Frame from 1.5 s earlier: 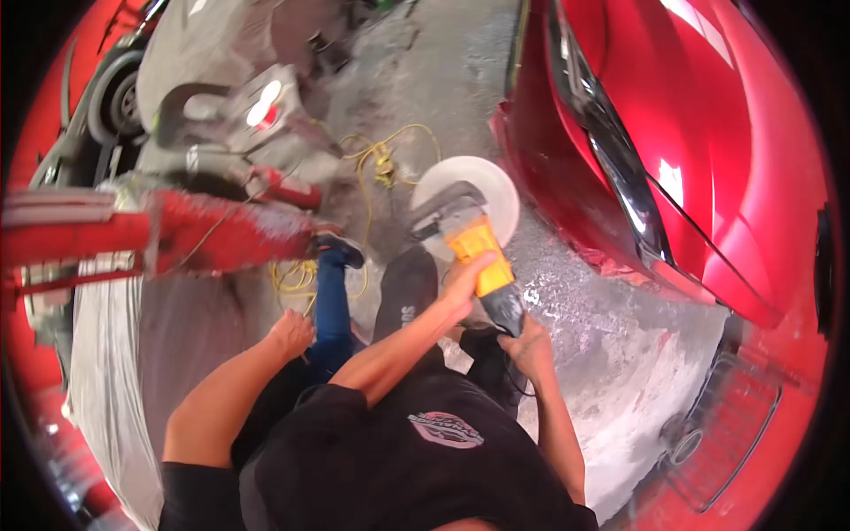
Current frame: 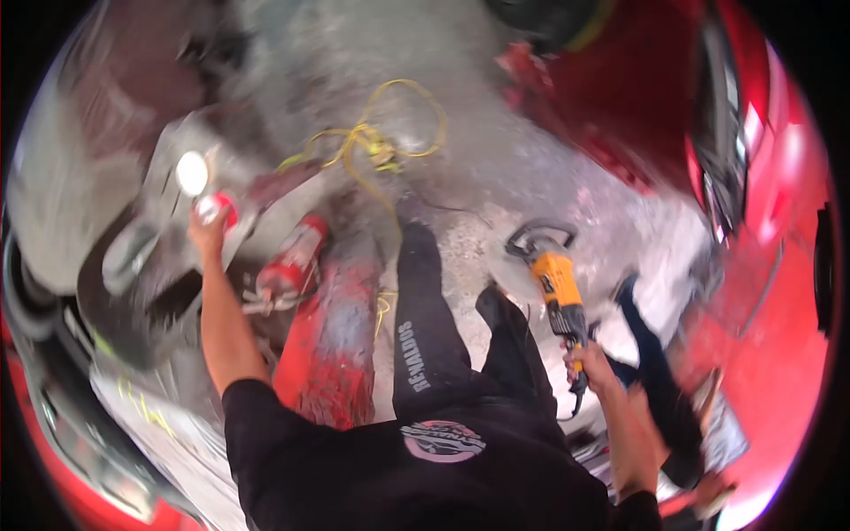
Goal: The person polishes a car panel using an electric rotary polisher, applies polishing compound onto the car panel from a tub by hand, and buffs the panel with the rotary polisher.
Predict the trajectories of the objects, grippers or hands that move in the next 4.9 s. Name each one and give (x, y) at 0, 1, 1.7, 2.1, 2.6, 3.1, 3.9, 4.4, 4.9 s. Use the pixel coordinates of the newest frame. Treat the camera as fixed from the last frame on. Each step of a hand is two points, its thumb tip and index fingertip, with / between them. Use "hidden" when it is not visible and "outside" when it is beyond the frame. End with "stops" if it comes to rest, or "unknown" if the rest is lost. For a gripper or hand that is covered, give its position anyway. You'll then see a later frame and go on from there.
yellow rotary polisher with pink wool pad: (555, 281) (704, 398) (780, 426) hidden (800, 382) hidden (791, 249) (769, 227) (766, 229)
red tub of white polishing compound: (215, 211) (628, 379) (665, 332) (732, 306) (713, 312) (708, 316) (746, 260) (722, 212) (719, 208)
left hand: (228, 203)/(196, 198) (586, 336)/(592, 306) (636, 315)/(645, 290) (711, 291)/(723, 272) (700, 310)/(706, 287) (703, 316)/(699, 298) (744, 261)/(745, 251) (722, 216)/(724, 204) (750, 237)/(741, 233)
right hand: (568, 354)/(563, 345) (659, 427)/(659, 416) (763, 415)/(768, 399) (778, 399)/(782, 386) (796, 363)/(801, 352) (809, 331)/(813, 321) (781, 259)/(779, 255) (764, 247)/(762, 244) (761, 251)/(759, 249)

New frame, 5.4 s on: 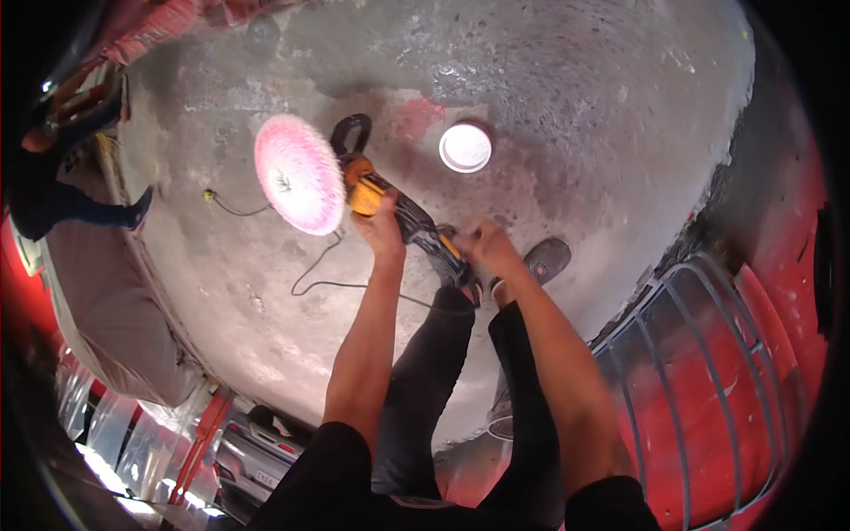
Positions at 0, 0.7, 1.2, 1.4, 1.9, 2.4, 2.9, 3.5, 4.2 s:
yellow rotary polisher with pink wool pad: (361, 190) (387, 186) stops
red tub of white polishing compound: (466, 146) (494, 165) outside hidden hidden hidden hidden hidden hidden
left hand: (395, 186)/(377, 183) (432, 185)/(413, 183) (512, 504)/(570, 471) unknown
right hand: (456, 235)/(467, 220) (489, 189)/(473, 144) outside unknown

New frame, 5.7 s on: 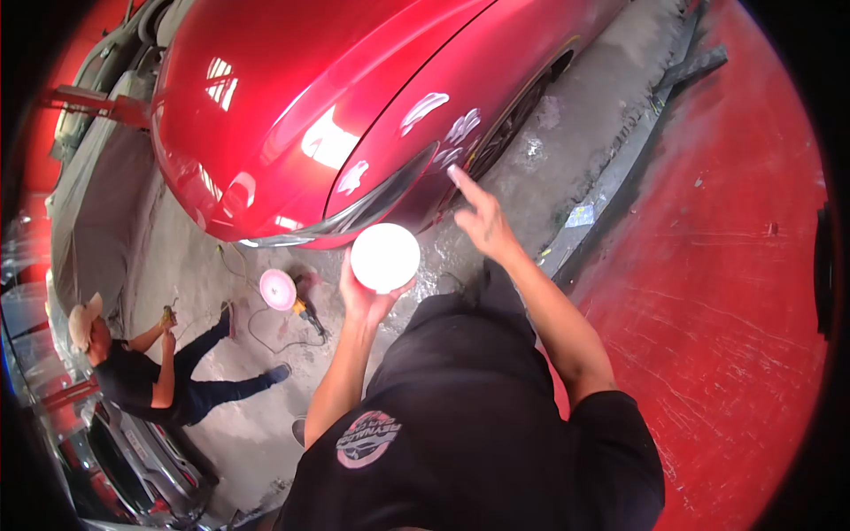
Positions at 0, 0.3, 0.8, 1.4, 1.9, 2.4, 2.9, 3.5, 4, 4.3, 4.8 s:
red tub of white polishing compound: (385, 258) (422, 233) (442, 197) (458, 191) (470, 185) (488, 175) (487, 186) (442, 222) (404, 253) (415, 229) (507, 140)
left hand: (344, 246)/(384, 231) (381, 212)/(424, 204) (404, 179)/(441, 171) (420, 180)/(451, 164) (436, 174)/(467, 156) (456, 154)/(485, 144) (452, 174)/(477, 164) (401, 212)/(437, 198) (368, 246)/(402, 224) (378, 223)/(410, 198) (471, 130)/(490, 112)
right hand: (460, 213)/(453, 168) (443, 263)/(423, 234) (497, 114)/(504, 79) (460, 106)/(440, 77) (524, 75)/(528, 43) (518, 111)/(517, 84) (528, 196)/(503, 175) (494, 127)/(489, 118) (517, 92)/(509, 77) (505, 72)/(493, 39) (536, 25)/outside

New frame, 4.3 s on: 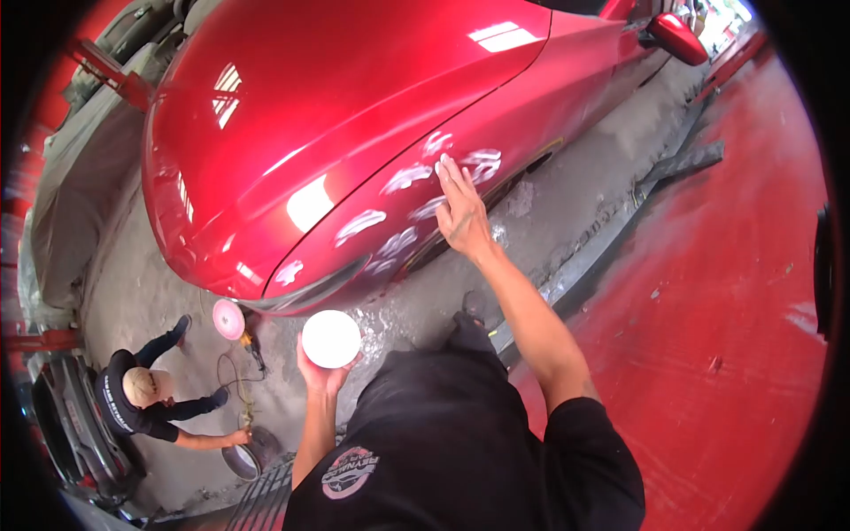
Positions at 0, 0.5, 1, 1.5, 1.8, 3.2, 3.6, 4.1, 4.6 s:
red tub of white polishing compound: (331, 339) (423, 282) (445, 266) (461, 237) (482, 223) (419, 302) (387, 360) (331, 354) (322, 368)
left hand: (299, 328)/(333, 308) (387, 272)/(417, 246) (416, 247)/(444, 228) (429, 221)/(458, 211) (443, 207)/(475, 197) (373, 312)/(396, 280) (352, 378)/(364, 343) (299, 367)/(315, 335) (289, 376)/(307, 350)
right hand: (445, 203)/(442, 164) (501, 143)/(495, 107) (530, 175)/(546, 145) (511, 256)/(489, 234) (540, 191)/(525, 157) (481, 216)/(463, 181) (359, 289)/(327, 280) (361, 358)/(323, 358) (326, 307)/(292, 292)

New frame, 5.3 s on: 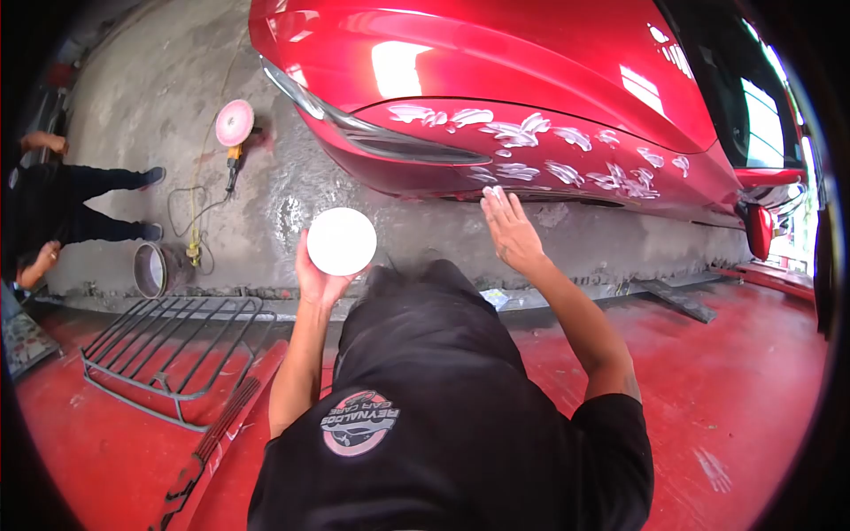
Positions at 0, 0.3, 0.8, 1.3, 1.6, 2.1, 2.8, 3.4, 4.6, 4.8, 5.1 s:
yellow rotary polisher with pink wool pad: (234, 146) (234, 146) (234, 146) (234, 146) (234, 146) (234, 146) (234, 146) (234, 146) (240, 147) (247, 146) (264, 144)
red tub of white polishing compound: (341, 242) (353, 251) (409, 242) (383, 255) (328, 278) (197, 272) (225, 243) stops
left hand: (301, 228)/(340, 214) (313, 236)/(353, 217) (372, 228)/(409, 207) (336, 252)/(368, 227) (289, 280)/(312, 253) (180, 276)/(189, 261) (216, 239)/(223, 237) (219, 256)/(217, 260) (236, 136)/(238, 139) (239, 147)/(236, 152) (207, 226)/(198, 227)
right hand: (497, 225)/(486, 193) (523, 229)/(514, 201) (583, 181)/(614, 158) (521, 196)/(522, 156) (401, 228)/(376, 195) (249, 183)/(251, 177) (239, 160)/(244, 155) (231, 138)/(226, 121) (249, 121)/(245, 115) (259, 116)/(261, 106) (266, 114)/(270, 116)

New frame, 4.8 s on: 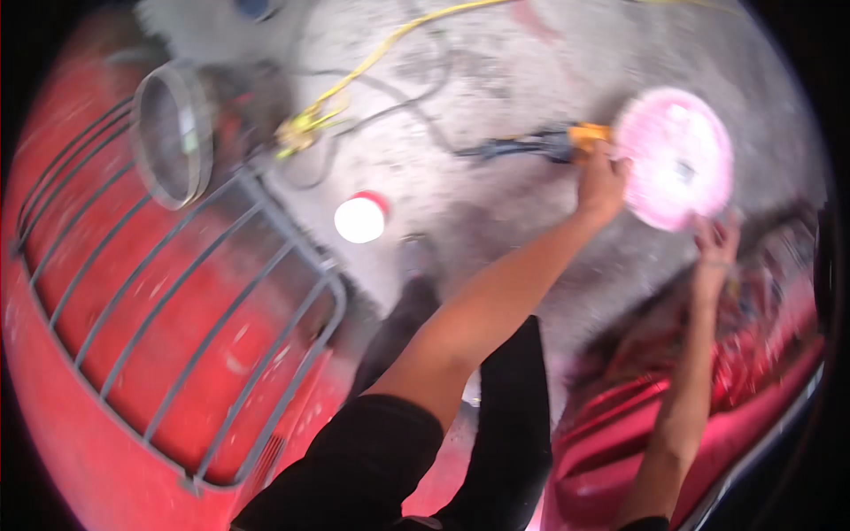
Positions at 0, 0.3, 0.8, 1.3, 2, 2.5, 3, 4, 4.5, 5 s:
yellow rotary polisher with pink wool pad: (608, 143) (612, 147) (617, 146) (609, 365) outside outside outside outside outside outside
yellow extension cord with socket box: (299, 131) (299, 131) (305, 131) (253, 217) (467, 459) (465, 491) (352, 501) (319, 491) (336, 486) (367, 502)
left hand: (610, 154)/(591, 139) (358, 151)/(337, 131) (310, 153)/(297, 120) (275, 259)/(259, 197) (469, 474)/(459, 443) (469, 501)/(465, 476) (374, 501)/(362, 488) (325, 494)/(329, 487) (350, 487)/(344, 480) (380, 504)/(376, 495)
right hand: (698, 217)/(717, 207) (693, 199)/(683, 187) (696, 200)/(688, 188) (624, 461)/(626, 449) outside outside outside outside outside outside

